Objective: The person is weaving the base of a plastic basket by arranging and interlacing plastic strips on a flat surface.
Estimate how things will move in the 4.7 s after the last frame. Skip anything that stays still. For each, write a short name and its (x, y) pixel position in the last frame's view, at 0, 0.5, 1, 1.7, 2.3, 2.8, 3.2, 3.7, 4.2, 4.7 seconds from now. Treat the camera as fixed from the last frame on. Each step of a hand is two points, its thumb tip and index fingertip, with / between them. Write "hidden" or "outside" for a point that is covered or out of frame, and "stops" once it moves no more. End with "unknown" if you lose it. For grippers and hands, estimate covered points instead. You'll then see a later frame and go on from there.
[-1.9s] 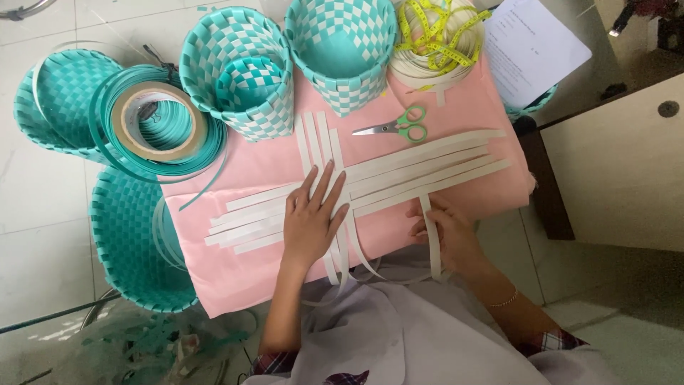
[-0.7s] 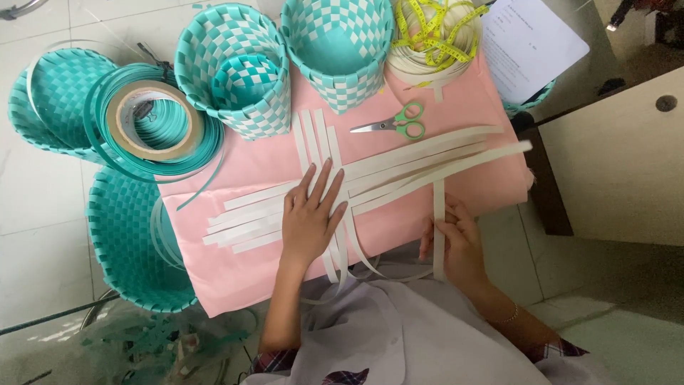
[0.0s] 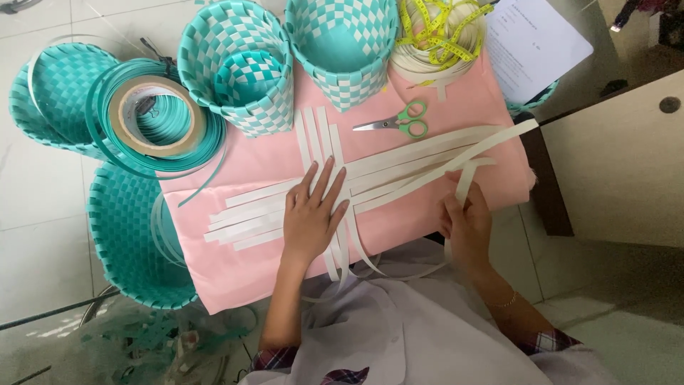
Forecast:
white plastic strip: (453, 219) (451, 237) (464, 217) (427, 220) (430, 227) (433, 225) (428, 227) (430, 216) (427, 190) (426, 191)
white plastic strip: (411, 187) (410, 191) (409, 196) (389, 207) (407, 198) (405, 189) (403, 192) (402, 189) stops
right hand: (450, 195)/(445, 178) (462, 186)/(466, 173) (453, 199)/(448, 184) (440, 181)/(413, 190) (425, 181)/(407, 180) (427, 163)/(413, 178) (428, 166)/(419, 182) (431, 168)/(422, 176) (426, 163)/(459, 154) (421, 164)/(448, 151)

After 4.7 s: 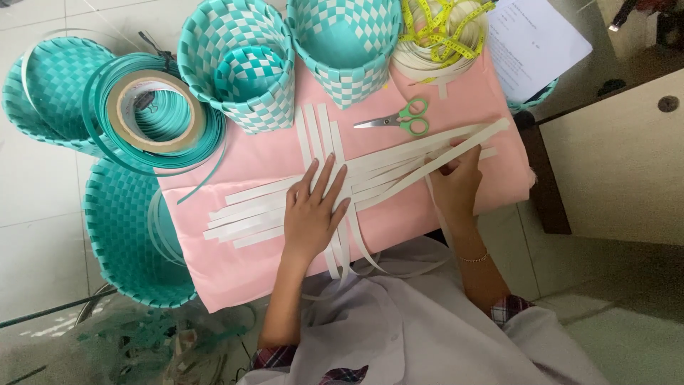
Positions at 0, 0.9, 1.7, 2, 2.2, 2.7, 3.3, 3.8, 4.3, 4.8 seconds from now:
white plastic strip: (430, 187) (427, 209) (428, 196) (413, 157) (408, 156) (417, 172) (398, 190) (383, 209) (375, 217) (373, 220)
right hand: (425, 160)/(452, 147) (425, 154)/(466, 139) (412, 165)/(460, 116) (424, 159)/(457, 125) (421, 155)/(432, 129) (425, 179)/(426, 157) (403, 195)/(404, 197) (383, 191)/(384, 209) (376, 198)/(376, 205) (366, 196)/(371, 207)

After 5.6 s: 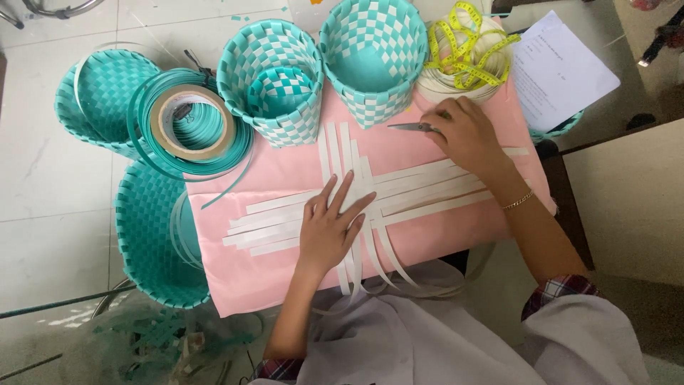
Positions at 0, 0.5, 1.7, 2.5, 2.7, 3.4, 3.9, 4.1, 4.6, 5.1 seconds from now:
white plastic strip: (411, 214) (411, 214) (411, 214) (411, 214) (411, 214) (411, 214) (390, 230) (395, 230) (398, 230) (392, 229)
teal and white checkered basket: (373, 58) (373, 58) (280, 103) (171, 230) (157, 229) (177, 245) stops
right hand: (426, 135)/(421, 124) (382, 155)/(380, 123) (345, 155)/(356, 153) (164, 249)/(153, 249) (158, 249)/(153, 251) (376, 172)/(371, 171) (399, 226)/(405, 215) (408, 230)/(409, 220) (416, 227)/(418, 223) (405, 230)/(408, 222)

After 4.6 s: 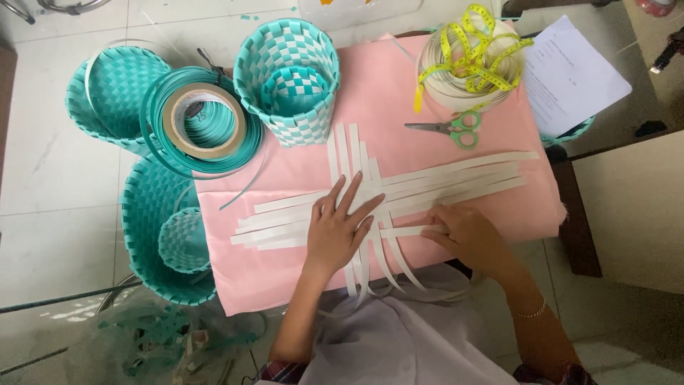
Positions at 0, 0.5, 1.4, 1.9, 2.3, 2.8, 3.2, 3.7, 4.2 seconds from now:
white plastic strip: (392, 242) (392, 242) (393, 240) (391, 243) (385, 241) (383, 239) (380, 237) (384, 233) (384, 230)
white plastic strip: (406, 231) (400, 229) (415, 215) stops
left hand: (373, 217)/(383, 197) (372, 216)/(383, 197) (375, 219)/(382, 197) (382, 224)/(382, 198) (376, 220)/(381, 192) (377, 222)/(357, 179) (376, 222)/(381, 200) stops
right hand: (424, 228)/(427, 225) (413, 231)/(417, 223) (400, 236)/(400, 233) (399, 242)/(400, 241) (388, 240)/(389, 248) (387, 233)/(384, 233) (382, 228)/(381, 244) (381, 248)/(390, 252) (384, 237)/(387, 237)

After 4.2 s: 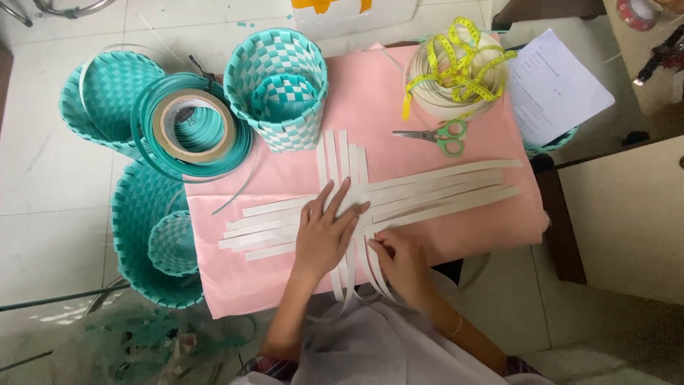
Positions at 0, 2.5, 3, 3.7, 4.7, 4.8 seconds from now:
right hand: (370, 244)/(373, 245) (418, 361)/(406, 362) (401, 361)/(386, 362) unknown

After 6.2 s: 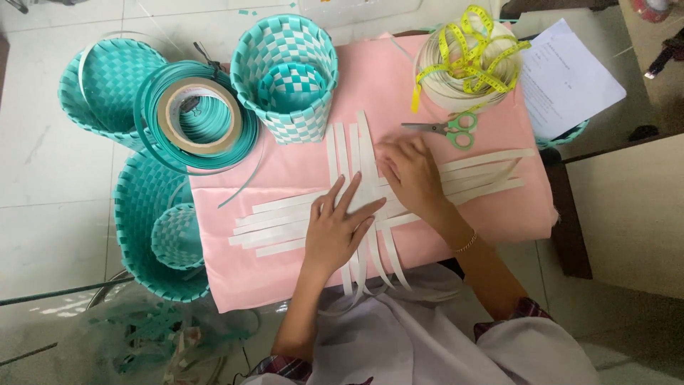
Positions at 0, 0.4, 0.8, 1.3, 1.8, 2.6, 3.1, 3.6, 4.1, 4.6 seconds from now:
right hand: (382, 152)/(383, 141) (371, 176)/(358, 162) (366, 171)/(361, 155) (373, 178)/(366, 150) (391, 221)/(383, 199) (385, 228)/(393, 240) (381, 227)/(391, 230) (386, 213)/(385, 179) (386, 212)/(384, 177) (387, 213)/(379, 180)

